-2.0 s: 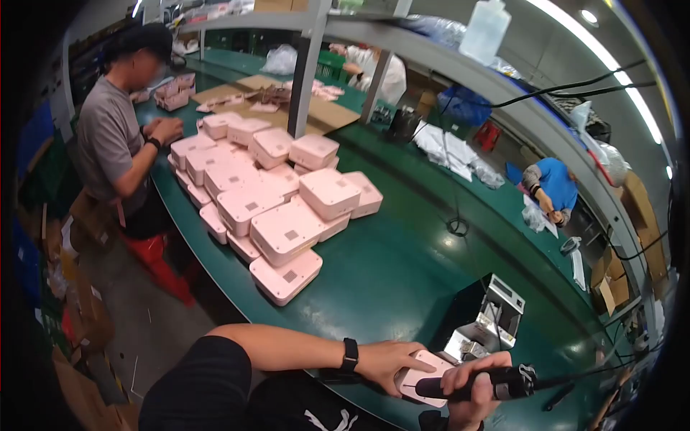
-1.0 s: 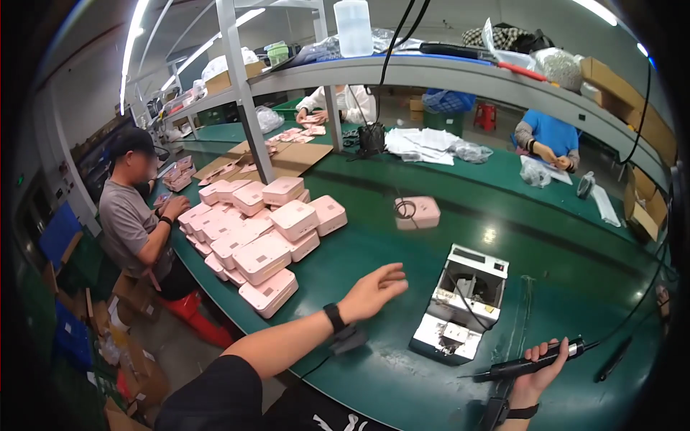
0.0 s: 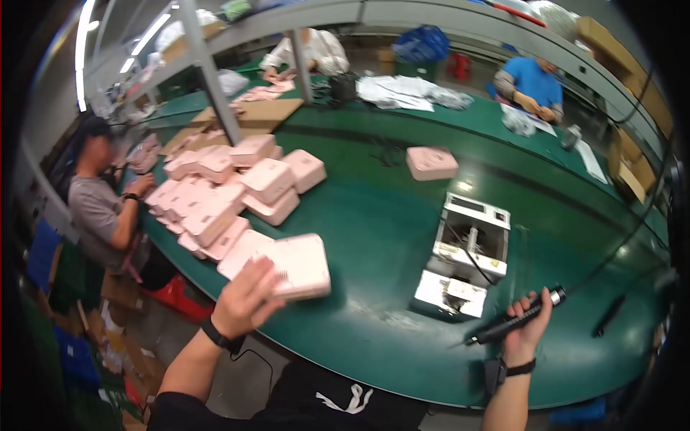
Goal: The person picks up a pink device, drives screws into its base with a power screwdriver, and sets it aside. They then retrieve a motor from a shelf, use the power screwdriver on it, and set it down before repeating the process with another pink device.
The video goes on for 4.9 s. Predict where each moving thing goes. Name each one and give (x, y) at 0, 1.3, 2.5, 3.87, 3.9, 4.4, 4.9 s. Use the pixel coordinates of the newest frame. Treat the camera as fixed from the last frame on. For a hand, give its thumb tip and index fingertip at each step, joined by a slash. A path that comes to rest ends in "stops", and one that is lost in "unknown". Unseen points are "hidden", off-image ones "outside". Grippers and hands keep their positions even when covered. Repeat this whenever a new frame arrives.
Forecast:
black power screwdriver: (517, 318) (521, 293) (514, 298) (481, 284) (481, 283) (520, 277) (478, 290)
pink box-shaped device: (294, 266) (410, 338) (411, 337) (410, 336) (410, 336) (429, 345) (430, 345)
left hand: (279, 302)/(281, 275) (378, 360)/(412, 329) (377, 358)/(413, 328) (379, 360)/(414, 326) (378, 360)/(414, 327) (399, 367)/(436, 336) (400, 366)/(437, 336)
right hand: (549, 289)/(535, 296) (536, 266)/(521, 264) (509, 290)/(503, 283) (497, 263)/(482, 260) (497, 264)/(481, 261) (537, 251)/(522, 245) (490, 276)/(480, 265)

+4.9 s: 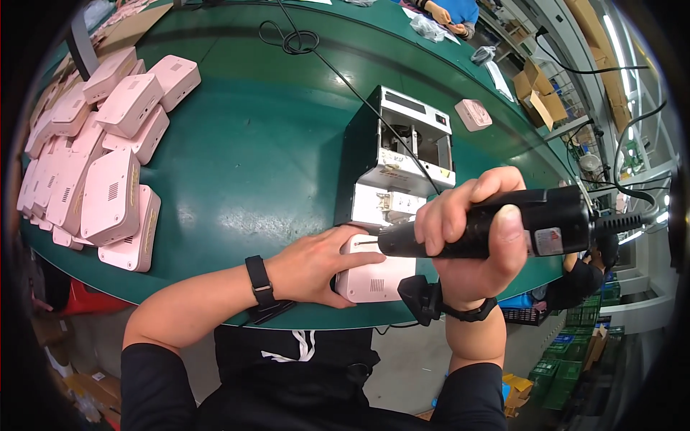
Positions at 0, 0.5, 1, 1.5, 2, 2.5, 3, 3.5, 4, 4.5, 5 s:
black power screwdriver: (487, 226) (471, 227) (508, 197) (501, 277) (482, 283) (508, 205) (476, 315) (446, 313) (503, 208) (430, 326) (366, 334)
pink box-shaped device: (376, 269) (377, 270) (351, 264) (348, 260) stops
left hand: (348, 300)/(383, 259) (347, 304)/(384, 263) (318, 297)/(349, 252) (316, 294)/(349, 247) (316, 294)/(348, 247) (319, 296)/(349, 250) (319, 291)/(349, 246) (321, 292)/(349, 247) (322, 296)/(351, 251) (325, 290)/(351, 245) (327, 290)/(350, 249)
right hand: (511, 212)/(478, 190) (463, 214)/(446, 195) (539, 169)/(514, 159) (541, 266)/(509, 248) (512, 280)/(488, 260) (545, 177)/(515, 166) (531, 337)/(501, 276) (468, 355)/(458, 288) (549, 181)/(517, 170) (506, 372)/(471, 291) (388, 412)/(399, 306)

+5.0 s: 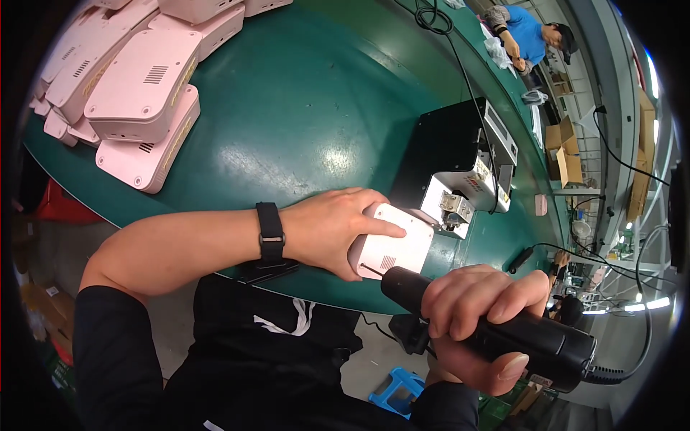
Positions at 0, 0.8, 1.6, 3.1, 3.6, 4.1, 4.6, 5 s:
black power screwdriver: (487, 325) (498, 257) (473, 248) (548, 289) (553, 239) (534, 259) (555, 262) (555, 249)
pink box-shaped device: (394, 242) (403, 276) (510, 85) stops
pink box-shaped device: (142, 84) (142, 84) (142, 84) (399, 261) (393, 250) stops
left hand: (360, 267)/(402, 234) (346, 284)/(392, 234) (354, 57)/(344, 55) (355, 285)/(406, 250) (348, 275)/(400, 238) stops
right hand: (517, 389)/(512, 304) (535, 250)/(522, 248) (505, 236)/(492, 236) (577, 285)/(565, 271) (570, 217)/(554, 207) (556, 253)/(540, 239) (578, 253)/(564, 236) (581, 239)/(565, 221)

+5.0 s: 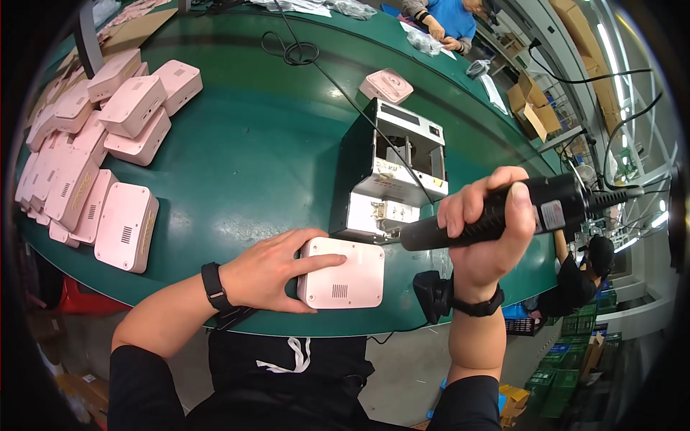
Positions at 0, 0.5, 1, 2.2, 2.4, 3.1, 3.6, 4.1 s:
black power screwdriver: (494, 213) (459, 211) (454, 209) (453, 234) (454, 237) (491, 215) (478, 291) (466, 296)
pink box-shaped device: (342, 273) (341, 273) (341, 271) (371, 277) (371, 277) (338, 272) stops
right hand: (523, 187)/(495, 177) (484, 191)/(454, 182) (470, 188)/(446, 185) (468, 223)/(451, 200) (469, 223)/(441, 207) (525, 183)/(494, 181) (519, 282)/(485, 264) (497, 295)/(475, 270)

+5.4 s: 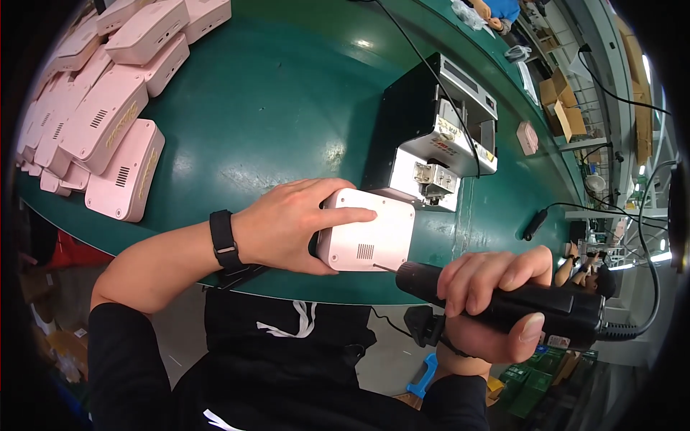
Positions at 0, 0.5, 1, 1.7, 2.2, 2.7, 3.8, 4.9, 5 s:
black power screwdriver: (501, 302) (518, 287) (540, 213) (446, 325) (491, 293) (498, 217) (467, 209) (479, 215) (485, 219)
pink box-shaped device: (368, 230) (377, 232) (370, 233) (362, 233) (356, 230) (380, 262) (531, 70) stops
pink box-shaped device: (103, 119) (103, 119) (103, 119) (103, 119) (103, 119) (103, 119) (103, 119) (372, 235) (374, 235)
left hand: (332, 261)/(374, 216) (332, 264)/(375, 219) (331, 262)/(373, 216) (342, 264)/(377, 219) (334, 261)/(371, 215) (337, 273)/(361, 213) (184, 120)/(156, 51) (341, 272)/(378, 247) (343, 272)/(381, 249)
right hand: (543, 341)/(519, 273) (563, 302)/(527, 259) (591, 193)/(556, 175) (483, 416)/(482, 285) (599, 321)/(543, 252) (534, 189)/(517, 196) (494, 185)/(480, 192) (511, 195)/(494, 194) (516, 199)/(500, 197)

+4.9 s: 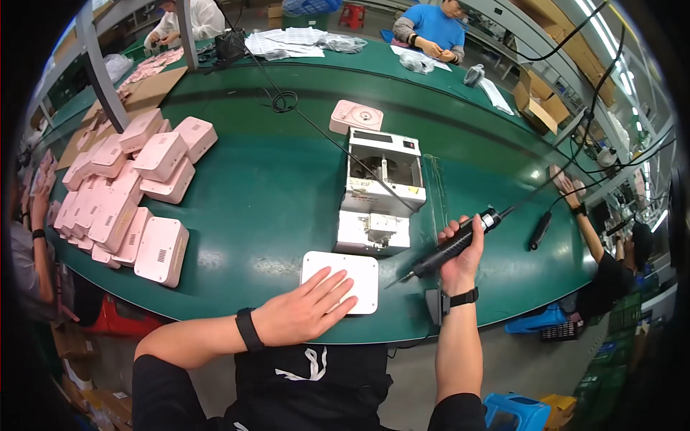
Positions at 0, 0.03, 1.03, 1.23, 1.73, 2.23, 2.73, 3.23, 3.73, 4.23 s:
black power screwdriver: (455, 245) (459, 246) (458, 217) (455, 222) (459, 231) (463, 251) (434, 283) (420, 294) (423, 306) (448, 293)
left hand: (326, 317)/(346, 291) (329, 318)/(350, 293) (320, 317)/(340, 270) (320, 318)/(342, 270) (316, 325)/(342, 285) (318, 326)/(345, 285) (328, 309)/(333, 273) (315, 283)/(317, 275) (310, 277)/(317, 282) (321, 314)/(333, 266)
right hand: (479, 215)/(464, 220) (483, 216)/(467, 221) (456, 186)/(447, 189) (458, 195)/(446, 196) (473, 211)/(460, 206) (483, 236)/(468, 224) (502, 286)/(468, 249) (504, 315)/(474, 265) (514, 341)/(485, 277) (535, 313)/(502, 257)

